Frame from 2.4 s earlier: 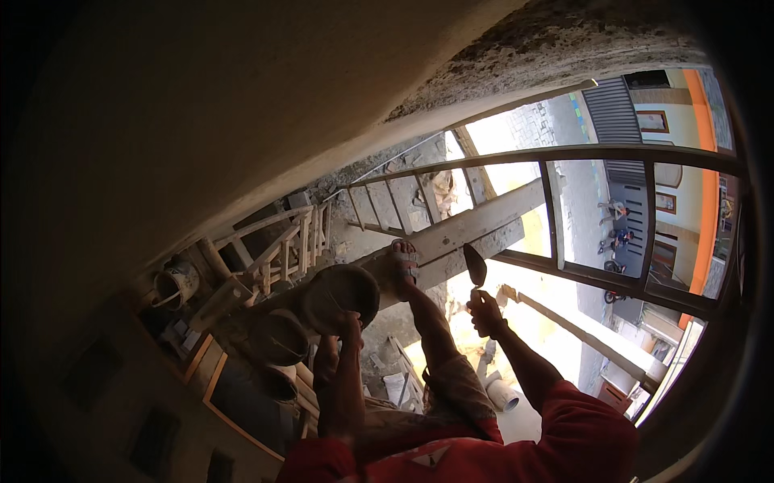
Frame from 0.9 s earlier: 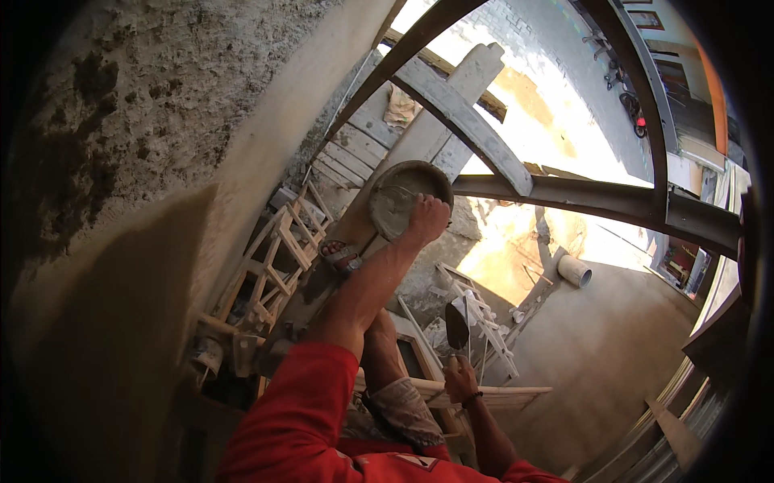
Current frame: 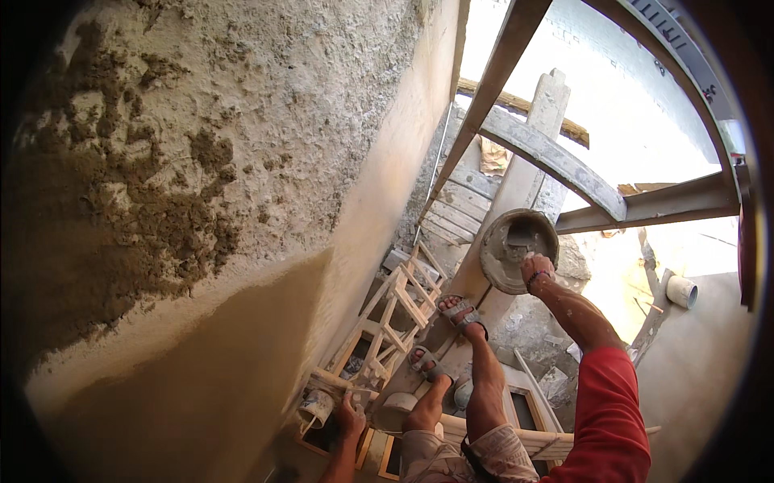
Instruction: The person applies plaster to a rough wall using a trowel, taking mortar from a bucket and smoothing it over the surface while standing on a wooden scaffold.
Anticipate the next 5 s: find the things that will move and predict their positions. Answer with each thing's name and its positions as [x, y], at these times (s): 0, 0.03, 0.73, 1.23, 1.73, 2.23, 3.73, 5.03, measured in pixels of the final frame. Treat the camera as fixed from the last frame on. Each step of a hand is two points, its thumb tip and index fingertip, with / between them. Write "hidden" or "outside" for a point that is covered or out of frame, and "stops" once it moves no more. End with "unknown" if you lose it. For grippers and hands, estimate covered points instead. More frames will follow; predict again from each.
steel trowel: [522, 240] [523, 242] [518, 250] [517, 262] [513, 233] [519, 260] [546, 249] [530, 254]
left hand: [359, 404]/[349, 393] [354, 403]/[344, 392] [198, 438]/[167, 428] [156, 439]/[113, 435] [119, 422]/[90, 430] [123, 423]/[89, 429] [346, 422]/[324, 401] [405, 385]/[395, 374]
right hand: [530, 271]/[531, 267] [531, 273]/[531, 269] [516, 276]/[517, 279] [520, 283]/[520, 283] [527, 253]/[528, 250] [519, 273]/[521, 275] [550, 277]/[556, 281] [531, 283]/[533, 274]

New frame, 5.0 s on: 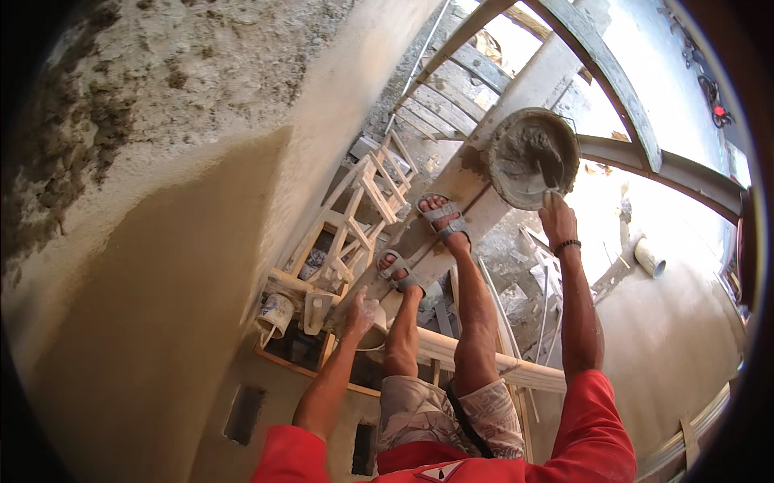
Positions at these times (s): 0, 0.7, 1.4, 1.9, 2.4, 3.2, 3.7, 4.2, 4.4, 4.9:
steel trowel: [550, 173] [530, 171] [557, 167] [543, 186] [536, 170] [538, 183] [553, 152] [533, 180] [519, 167] [549, 168]
left hand: [379, 301]/[367, 286] [364, 317]/[366, 314] [358, 321]/[355, 314] [370, 322]/[368, 314] [356, 316]/[352, 309] [365, 316]/[363, 308] [366, 316]/[364, 309] [373, 315]/[370, 307] [369, 316]/[366, 307] [352, 314]/[349, 305]
right hand: [546, 207]/[549, 197] [533, 197]/[533, 196] [560, 184]/[559, 186] [537, 199]/[541, 204] [539, 200]/[536, 198] [552, 210]/[550, 206] [562, 179]/[561, 178] [533, 199]/[530, 201] [516, 188]/[515, 188] [542, 206]/[545, 193]

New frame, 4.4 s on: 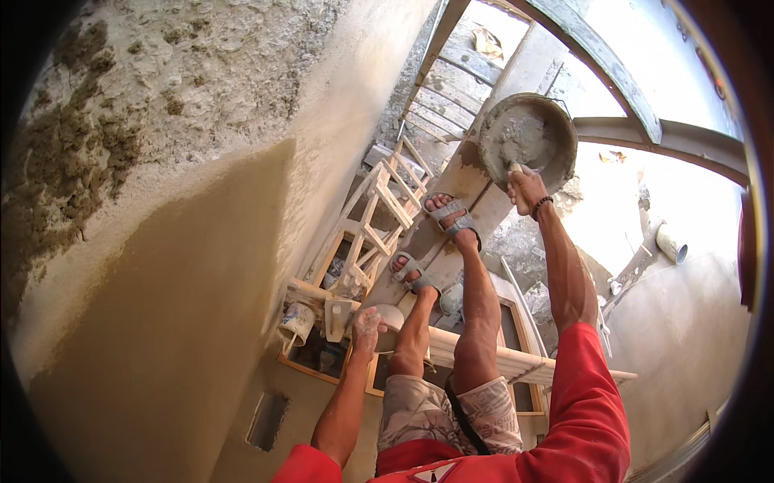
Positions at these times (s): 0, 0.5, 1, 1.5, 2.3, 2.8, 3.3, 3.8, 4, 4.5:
steel trowel: [513, 153] [543, 151] [536, 161] [540, 150] [525, 168] [523, 157] [545, 191] [251, 154] [411, 162] [550, 166]
left hand: [378, 316]/[376, 308] [361, 315]/[359, 307] [351, 321]/[351, 312] [184, 389]/[161, 379] unknown
right hand: [513, 175]/[512, 176] [540, 191]/[543, 177] [539, 184]/[539, 182] [560, 186]/[560, 183] [518, 184]/[515, 188] [515, 192]/[513, 186] [490, 211]/[508, 195] [251, 222]/[261, 192] [390, 225]/[408, 206] [541, 179]/[544, 178]

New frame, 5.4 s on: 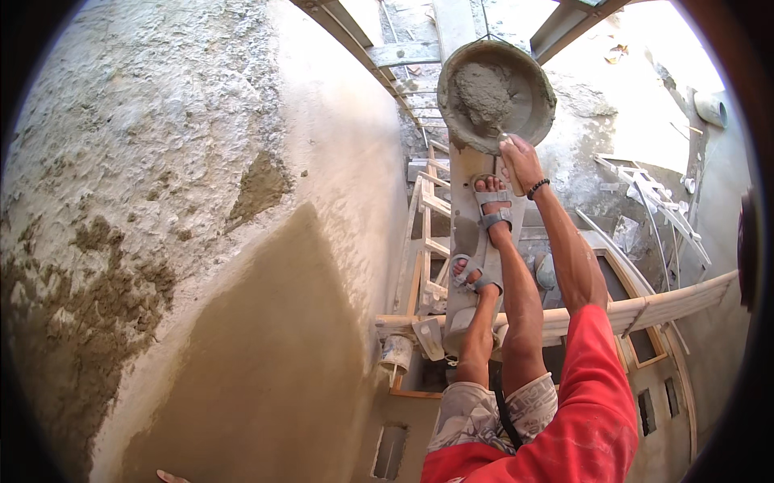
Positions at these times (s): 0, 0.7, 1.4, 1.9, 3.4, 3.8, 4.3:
steel trowel: [487, 106] [523, 130] [300, 239] [532, 93] [402, 153] [173, 310] [485, 129]
right hand: [501, 143]/[497, 141] [495, 186]/[497, 168] [327, 298]/[329, 274] [538, 122]/[544, 118] [362, 221]/[378, 192] [217, 369]/[209, 344] [488, 184]/[499, 168]

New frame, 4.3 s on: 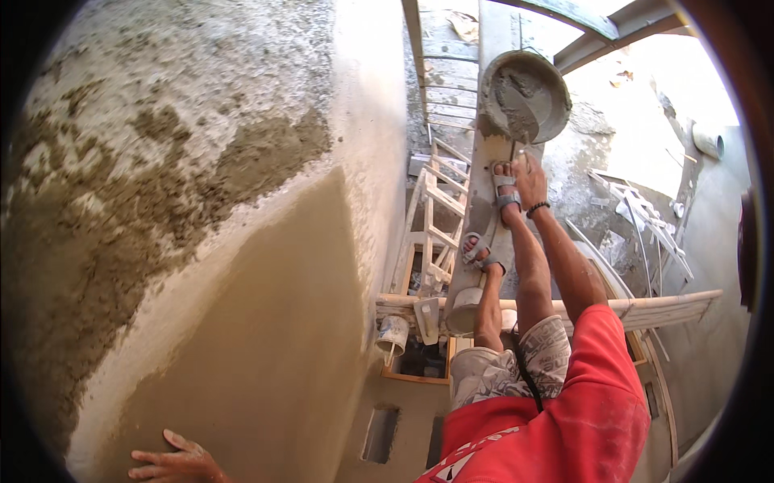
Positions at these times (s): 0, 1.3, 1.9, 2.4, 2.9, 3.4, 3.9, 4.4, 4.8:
steel trowel: [518, 118] [516, 105] [526, 99] [533, 112] [185, 275] [554, 119] [537, 110] [516, 101] [516, 99]
left hand: [165, 434]/[131, 456] [165, 435]/[128, 459] [162, 432]/[132, 454] [170, 423]/[134, 447] [166, 418]/[131, 438] [165, 432]/[134, 453] [164, 435]/[129, 460] unknown
right hand: [517, 161]/[525, 151] [516, 117]/[516, 126] [531, 131]/[527, 131] [487, 160]/[489, 145] [241, 354]/[233, 319] [559, 154]/[563, 148] [535, 119]/[539, 122] [521, 115]/[520, 122] [527, 123]/[524, 129]

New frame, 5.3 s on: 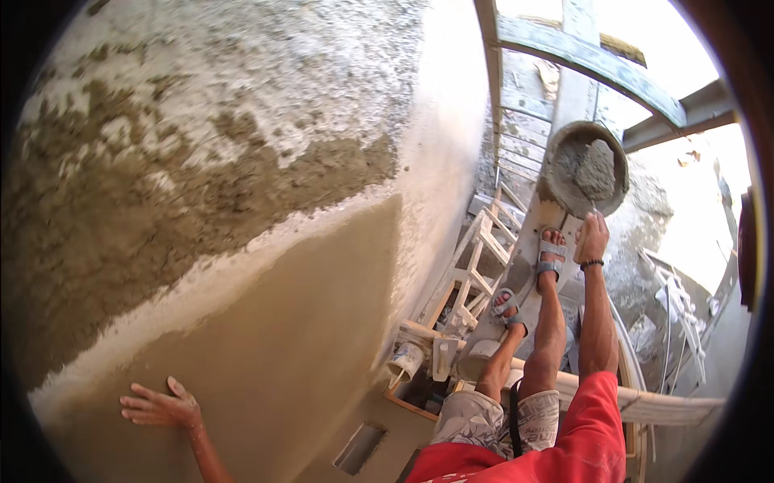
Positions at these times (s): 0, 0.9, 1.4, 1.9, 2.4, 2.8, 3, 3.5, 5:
steel trowel: [595, 179] [325, 183] [635, 287] [609, 282] [626, 255] [603, 159] [597, 148] [572, 168] [595, 185]
left hand: [166, 377]/[131, 385] [175, 378]/[137, 384] [180, 378]/[142, 383] [184, 369]/[145, 371] [270, 387]/[219, 373] [535, 230]/[511, 206] [553, 209]/[530, 193] [579, 207]/[551, 204] [556, 171]/[546, 166]
right hand: [590, 214]/[586, 213] [339, 268]/[349, 233] [623, 316]/[626, 313] [603, 322]/[604, 314] [623, 294]/[621, 287] [629, 191]/[624, 189] [621, 174]/[620, 172] [584, 180]/[588, 178] [605, 197]/[609, 195]

